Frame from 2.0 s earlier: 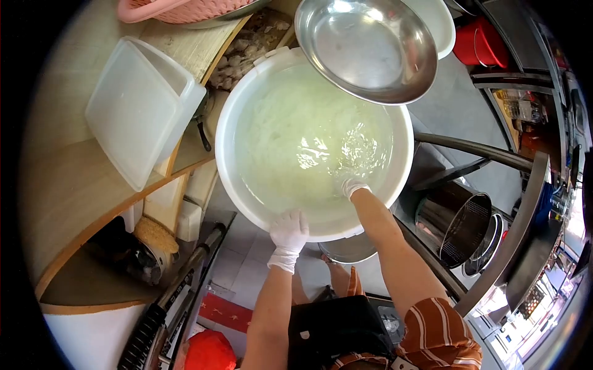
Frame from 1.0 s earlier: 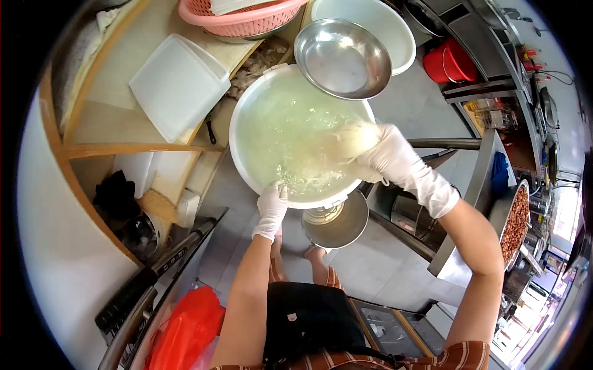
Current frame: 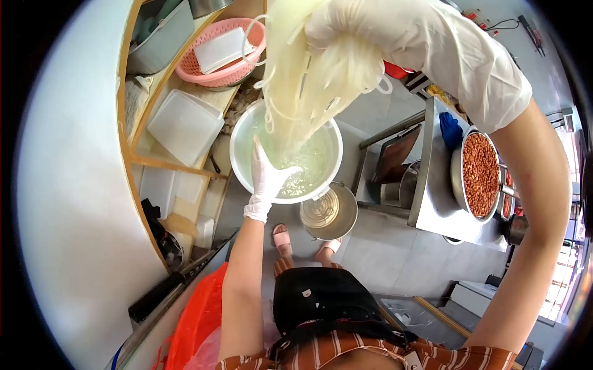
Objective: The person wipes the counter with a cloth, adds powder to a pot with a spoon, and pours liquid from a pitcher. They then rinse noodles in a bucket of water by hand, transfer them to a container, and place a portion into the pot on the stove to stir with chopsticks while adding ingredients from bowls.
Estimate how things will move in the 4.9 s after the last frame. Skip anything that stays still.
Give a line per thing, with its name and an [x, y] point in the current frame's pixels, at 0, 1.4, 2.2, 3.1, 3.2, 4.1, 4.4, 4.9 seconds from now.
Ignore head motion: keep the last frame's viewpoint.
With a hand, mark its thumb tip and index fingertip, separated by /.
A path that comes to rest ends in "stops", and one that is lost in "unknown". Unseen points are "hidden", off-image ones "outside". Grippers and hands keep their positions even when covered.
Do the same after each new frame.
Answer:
large bunch of white noodles: [313, 74] [343, 93] [451, 200] [328, 207] [328, 204] hidden hidden hidden
left hand: [298, 169]/[255, 136] [274, 147]/[270, 141] [363, 215]/[374, 192] [327, 213]/[324, 214] [324, 213]/[321, 212] [271, 173]/[265, 167] stops
right hand: [337, 47]/[322, 38] [433, 89]/[407, 58] [488, 222]/[475, 177] [336, 213]/[335, 206] [333, 208]/[333, 197] [293, 158]/[286, 137] [309, 169]/[306, 167] [311, 185]/[312, 185]

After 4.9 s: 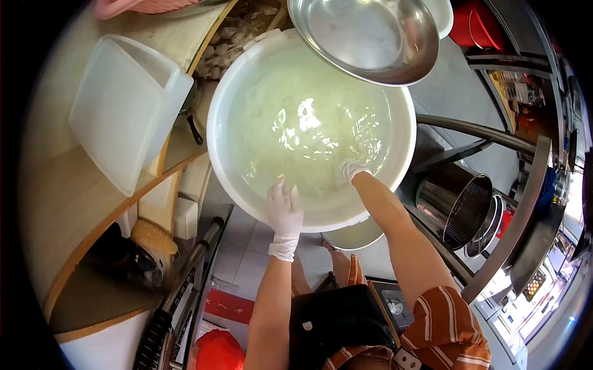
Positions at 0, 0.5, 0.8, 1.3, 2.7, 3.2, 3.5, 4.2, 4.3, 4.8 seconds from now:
large bunch of white noodles: hidden [334, 163] [350, 154] [428, 176] [541, 74] [505, 133] [542, 235] [480, 336] [449, 310] [358, 211]
left hand: [294, 189]/[282, 177] [296, 189]/[283, 178] [296, 190]/[282, 180] [298, 211]/[284, 200] [413, 188]/[399, 165] [338, 219]/[328, 191] [429, 364]/[437, 336] outside [448, 352]/[461, 340] [360, 223]/[357, 216]
right hand: [341, 176]/[340, 174] [342, 170]/[340, 158] [360, 173]/[355, 154] [482, 293]/[482, 255] unknown

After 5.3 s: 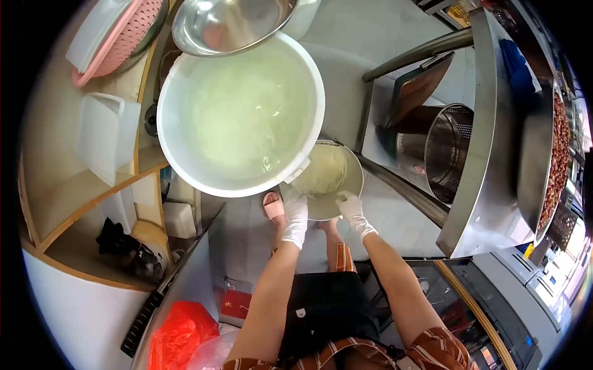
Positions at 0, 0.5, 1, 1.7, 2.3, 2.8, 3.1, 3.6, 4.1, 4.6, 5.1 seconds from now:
metal pail with wire handle: [323, 180] [323, 180] [323, 180] [326, 185] [370, 238] [448, 293] [487, 297] [531, 294] [546, 272] [561, 250] [569, 222]
left hand: [301, 193]/[298, 187] [297, 188]/[298, 185] [278, 208]/[278, 209] [268, 230]/[271, 230] [276, 249]/[275, 248] [390, 274]/[386, 273] [480, 276]/[477, 274] [534, 280]/[531, 279] [551, 236]/[549, 236] [558, 224]/[557, 223] [558, 199]/[557, 199]
right hand: [337, 201]/[340, 190] [308, 195]/[308, 188] [314, 193]/[315, 189] [295, 220]/[297, 219] [370, 245]/[360, 247] [451, 289]/[436, 293] [492, 298]/[482, 302] [532, 300]/[527, 301] [549, 275]/[546, 276] [563, 253]/[561, 254] [572, 224]/[570, 227]

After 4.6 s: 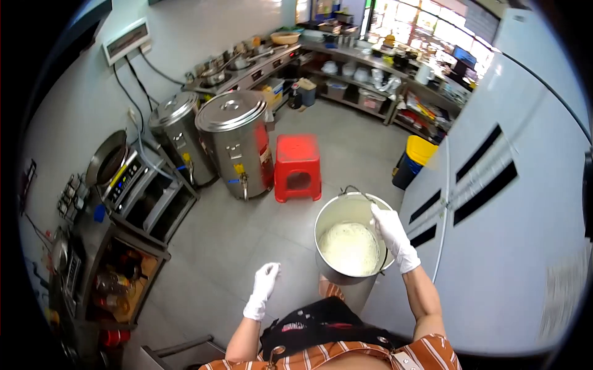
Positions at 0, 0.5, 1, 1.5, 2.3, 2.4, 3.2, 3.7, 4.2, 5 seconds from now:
metal pail with wire handle: [355, 237] [320, 123] [295, 93] [297, 105] [297, 118] stops
small handful of white noodles: hidden hidden hidden hidden [292, 132] [292, 126] [302, 37] [297, 36] [304, 61] [306, 52]
left hand: [277, 267]/[279, 266] [263, 204]/[265, 207] [265, 146]/[267, 149] [303, 152]/[304, 156] [303, 150]/[303, 154] [296, 143]/[296, 147] [294, 61]/[283, 58] [303, 82]/[302, 84] [292, 96]/[289, 99] [293, 54]/[292, 57]
right hand: [373, 206]/[373, 225] [327, 100]/[333, 111] [299, 83]/[305, 90] [303, 117]/[303, 120] [294, 135]/[295, 137] [293, 129]/[293, 131] [294, 35]/[294, 37] [304, 15]/[302, 18] [304, 42]/[304, 45] [301, 56]/[301, 60]

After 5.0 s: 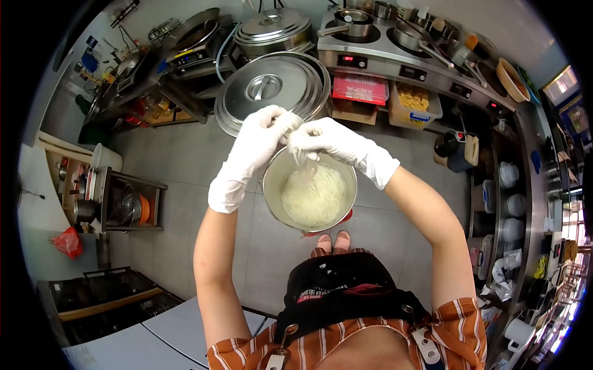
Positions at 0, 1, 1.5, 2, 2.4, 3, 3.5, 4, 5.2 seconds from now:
small handful of white noodles: [301, 153] [281, 144] [354, 115] [468, 49] [487, 29] [466, 49] [462, 57] stops
left hand: [294, 120]/[296, 123] [297, 177]/[299, 168] [344, 125]/[344, 126] [461, 68]/[460, 72] [483, 33]/[487, 37] [458, 41]/[459, 46] [466, 33]/[464, 35] [433, 113]/[432, 116] [327, 185]/[326, 188]
right hand: [295, 146]/[295, 153] [272, 110]/[268, 123] [388, 61]/[390, 70] [488, 19]/[484, 17] [496, 6]/[493, 6] [473, 36]/[472, 37] [480, 47]/[478, 46] [477, 61]/[476, 63] [416, 123]/[414, 126]

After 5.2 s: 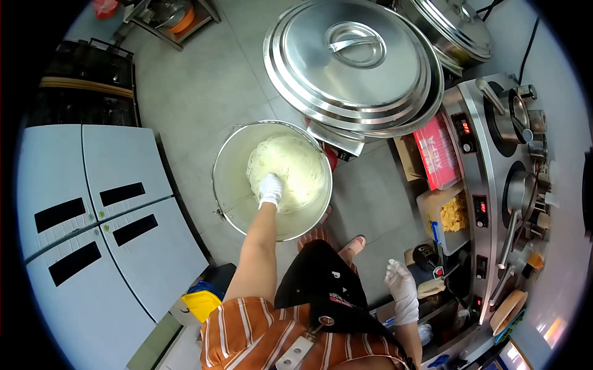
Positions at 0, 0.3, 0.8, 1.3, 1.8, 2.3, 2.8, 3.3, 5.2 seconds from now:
small handful of white noodles: [272, 175] [261, 168] [252, 182] [123, 279] [59, 164] [165, 224] outside hidden [520, 281]
left hand: [278, 179]/[276, 179] [264, 171]/[257, 172] [226, 187]/[225, 184] unknown
right hand: [398, 264]/[392, 262] [390, 258]/[384, 256] [394, 260]/[387, 257] [361, 249]/[357, 238] [218, 251]/[220, 189] [273, 280]/[283, 282] unknown

